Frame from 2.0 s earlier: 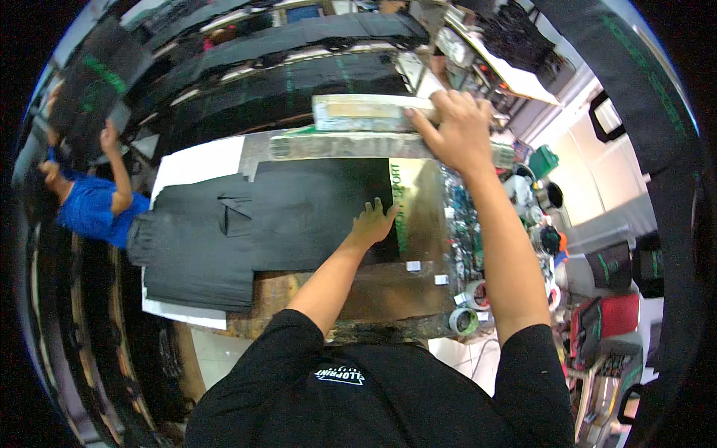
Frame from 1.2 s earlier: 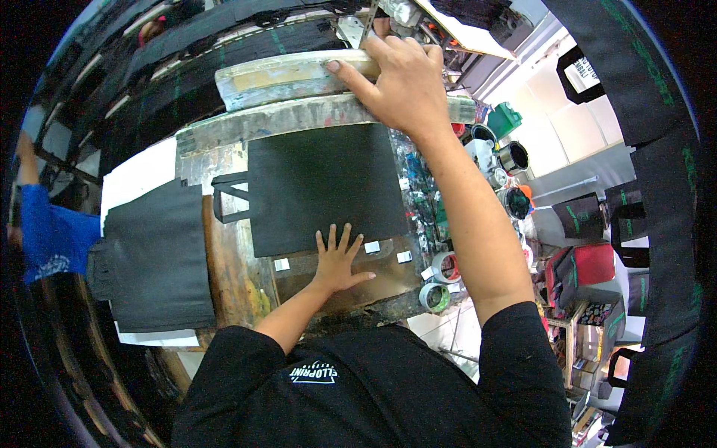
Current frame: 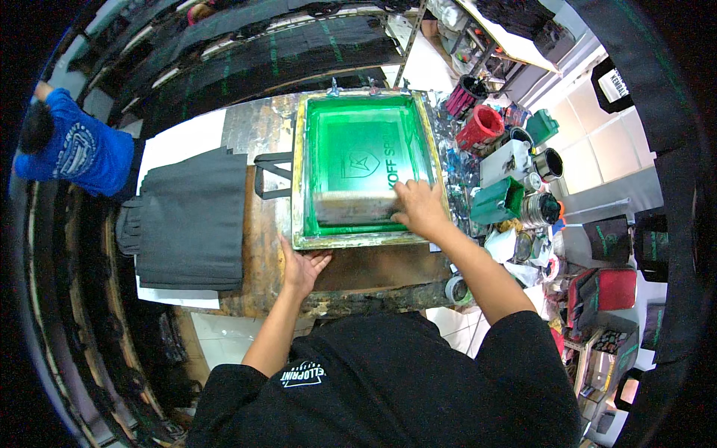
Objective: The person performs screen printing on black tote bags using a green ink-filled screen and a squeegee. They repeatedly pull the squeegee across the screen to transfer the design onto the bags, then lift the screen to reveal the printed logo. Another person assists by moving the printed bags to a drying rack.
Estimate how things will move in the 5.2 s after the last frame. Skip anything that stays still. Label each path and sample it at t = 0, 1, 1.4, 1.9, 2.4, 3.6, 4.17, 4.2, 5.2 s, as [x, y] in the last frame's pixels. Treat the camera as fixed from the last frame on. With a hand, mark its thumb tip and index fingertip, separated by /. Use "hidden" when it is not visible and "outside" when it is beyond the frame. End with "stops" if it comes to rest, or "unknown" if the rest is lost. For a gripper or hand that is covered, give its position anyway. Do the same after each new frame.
wooden screen printing frame with green mesh: [365, 166] [365, 183] [368, 169] [368, 169] [368, 169] [373, 159] [373, 108] [373, 106] [373, 99]
wooden squeegee: [364, 207] [354, 112] [354, 107] [359, 126] [366, 203] [365, 209] [362, 71] [361, 69] [362, 65]
black tote bag: hidden hidden hidden hidden hidden hidden [374, 169] [373, 169] [239, 201]
left hand: [279, 236]/[308, 234] [290, 243]/[315, 262] [337, 127]/[319, 111] [345, 132]/[327, 128] [353, 213]/[335, 205] [304, 235]/[280, 211] [311, 216]/[280, 205] [313, 221]/[283, 211] [169, 218]/[161, 214]
right hand: [397, 218]/[398, 191] [376, 118]/[374, 94] [381, 109]/[377, 94] [384, 126]/[378, 119] [395, 203]/[391, 197] [403, 219]/[402, 193] [393, 70]/[415, 51] [393, 67]/[417, 48] [396, 63]/[425, 49]

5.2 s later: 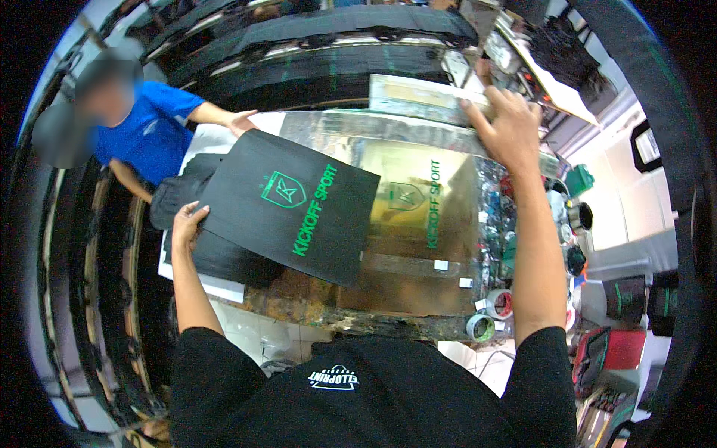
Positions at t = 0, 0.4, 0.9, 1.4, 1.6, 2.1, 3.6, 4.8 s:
wooden screen printing frame with green mesh: [431, 134] [424, 138] [420, 139] [432, 135] [427, 146] [427, 143] [419, 166] [409, 195]
wooden squeegee: [431, 101] [436, 108] [432, 108] [427, 104] [425, 108] [430, 107] [420, 172] [399, 210]
black tote bag: [291, 206] [70, 198] [70, 198] [70, 198] hidden hidden hidden hidden
black tote bag: hidden hidden [234, 215] [321, 202] [361, 207] [411, 205] [420, 239] hidden
left hand: [207, 207]/[198, 201] [232, 222]/[230, 224] [288, 227]/[269, 222] [394, 211]/[378, 200] [401, 273]/[390, 238] [440, 279]/[438, 239] [318, 203]/[345, 191] [327, 248]/[351, 254]
right hand: [463, 106]/[487, 96] [472, 113]/[490, 103] [467, 115]/[488, 104] [462, 107]/[486, 106] [458, 113]/[484, 112] [456, 109]/[481, 100] [452, 182]/[470, 166] [424, 225]/[429, 206]

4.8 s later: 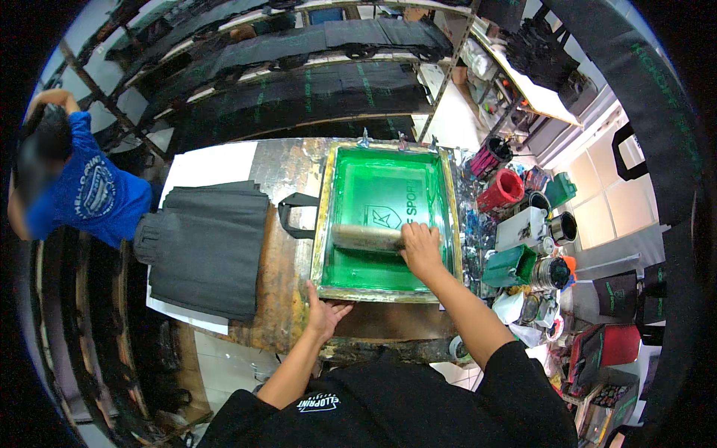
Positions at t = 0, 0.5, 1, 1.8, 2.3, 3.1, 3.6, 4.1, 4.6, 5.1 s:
wooden screen printing frame with green mesh: [387, 222] [388, 225] [387, 221] [387, 221] [387, 221] [387, 221] [387, 226] [389, 216] [402, 170] [399, 155]
wooden squeegee: [376, 239] [380, 166] [383, 152] [380, 161] [381, 211] [379, 272] [380, 288] [384, 255] [394, 141] [389, 119]
black tote bag: [392, 274] [392, 274] [392, 274] [392, 274] [392, 274] [392, 274] [392, 274] [392, 274] [392, 274] [378, 226]
left hand: [306, 281]/[332, 283] [303, 287]/[327, 294] [322, 259]/[324, 286] [373, 165]/[358, 156] [374, 217]/[355, 209] [369, 287]/[356, 259] [330, 302]/[314, 275] [330, 276]/[303, 248] [331, 253]/[300, 236] [311, 240]/[306, 237]
right hand: [403, 252]/[406, 233] [404, 181]/[406, 159] [408, 161]/[407, 146] [404, 164]/[402, 159] [407, 213]/[406, 209] [408, 281]/[405, 266] [401, 300]/[396, 284] [407, 269]/[417, 245] [413, 146]/[443, 134] [409, 122]/[442, 120]

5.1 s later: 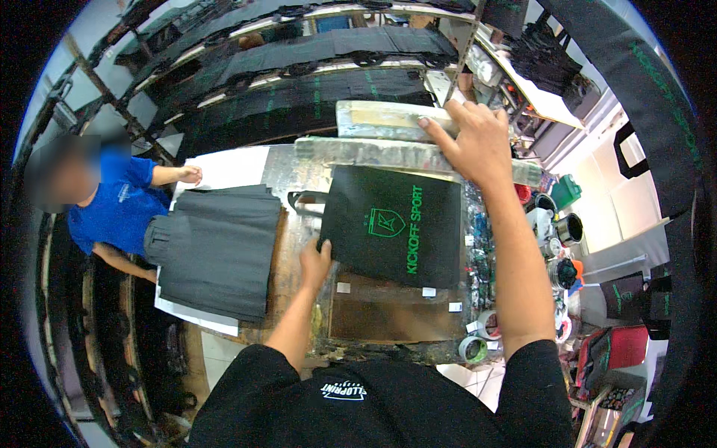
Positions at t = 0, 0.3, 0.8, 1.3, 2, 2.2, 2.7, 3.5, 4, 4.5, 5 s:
wooden screen printing frame with green mesh: [412, 157] [420, 161] [425, 168] [421, 173] [420, 164] [420, 165] [426, 154] [422, 137] [424, 141] [424, 141] [419, 136]
wooden squeegee: [403, 121] [408, 129] [412, 139] [408, 148] [405, 135] [408, 136] [412, 125] [406, 104] [408, 107] [409, 108] [404, 101]
black tote bag: [392, 225] [321, 235] [205, 287] [205, 287] [205, 287] [205, 287] [205, 287] hidden hidden hidden hidden
black tote bag: hidden hidden hidden [197, 278] [197, 278] [197, 278] [197, 278] [223, 247] [214, 240] [327, 226] [377, 222]
left hand: [326, 240]/[320, 238] [238, 231]/[234, 226] outside outside outside outside outside [277, 268]/[259, 261] [254, 240]/[249, 238] [402, 220]/[396, 220] [398, 303]/[392, 270]
right hand: [423, 123]/[453, 122] [432, 133]/[459, 130] [435, 143]/[462, 138] [431, 152]/[457, 147] [429, 137]/[457, 136] [431, 138]/[457, 137] [437, 129]/[461, 129] [431, 102]/[459, 108] [432, 107]/[460, 113] [434, 108]/[463, 115] [427, 99]/[453, 96]

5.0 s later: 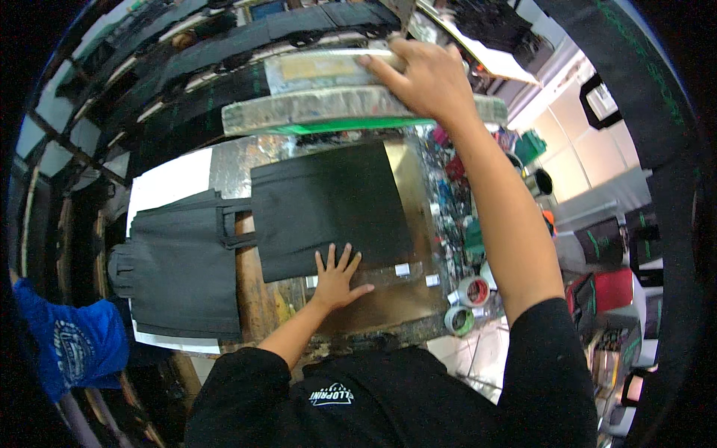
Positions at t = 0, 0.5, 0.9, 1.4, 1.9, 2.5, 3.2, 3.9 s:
wooden screen printing frame with green mesh: [361, 109] [362, 118] [359, 115] [359, 167] [354, 202] [358, 205] [355, 216] [354, 206]
wooden squeegee: [338, 72] [343, 81] [342, 78] [353, 165] [360, 225] [353, 230] [338, 149] [337, 149]
black tote bag: [329, 211] [359, 210] [354, 256] stops
left hand: [371, 287]/[357, 254] [392, 293]/[382, 250] [397, 302]/[383, 260] [234, 241]/[269, 217] [269, 278]/[300, 272] [274, 280]/[296, 276] [273, 283]/[299, 283] [336, 173]/[315, 157]
right hand: [364, 65]/[394, 59] [364, 74]/[397, 67] [369, 76]/[401, 74] [385, 178]/[404, 152] [393, 238]/[393, 211] [386, 239]/[382, 219] [363, 156]/[359, 134] [365, 144]/[359, 136]

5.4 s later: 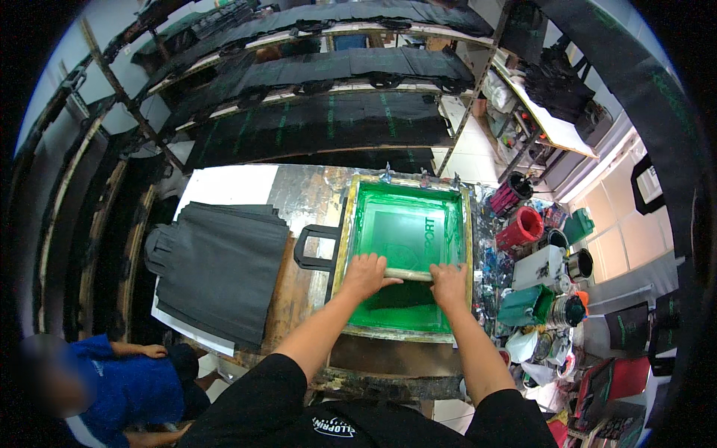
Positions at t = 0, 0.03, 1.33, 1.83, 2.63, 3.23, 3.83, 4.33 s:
wooden screen printing frame with green mesh: [403, 258] [403, 258] [401, 257] [419, 233] [427, 176] [436, 180] [425, 183] [417, 183]
wooden squeegee: [408, 274] [407, 279] [395, 316] [416, 227] [421, 135] [427, 132] [420, 139] [419, 145]
black tote bag: hidden hidden hidden [398, 306] [403, 261] [260, 284] [194, 312] [194, 312]
left hand: [400, 281]/[378, 267] [399, 286]/[378, 272] [348, 333]/[328, 303] [355, 260]/[325, 230] [342, 277]/[334, 274] [182, 300]/[184, 297] [291, 280]/[285, 278] [277, 297]/[256, 285]
right hand: [433, 285]/[433, 272] [433, 290]/[433, 277] [421, 328]/[421, 311] [448, 240]/[471, 223] [450, 135]/[481, 132] [466, 136]/[490, 127] [458, 144]/[482, 139] [457, 147]/[482, 145]

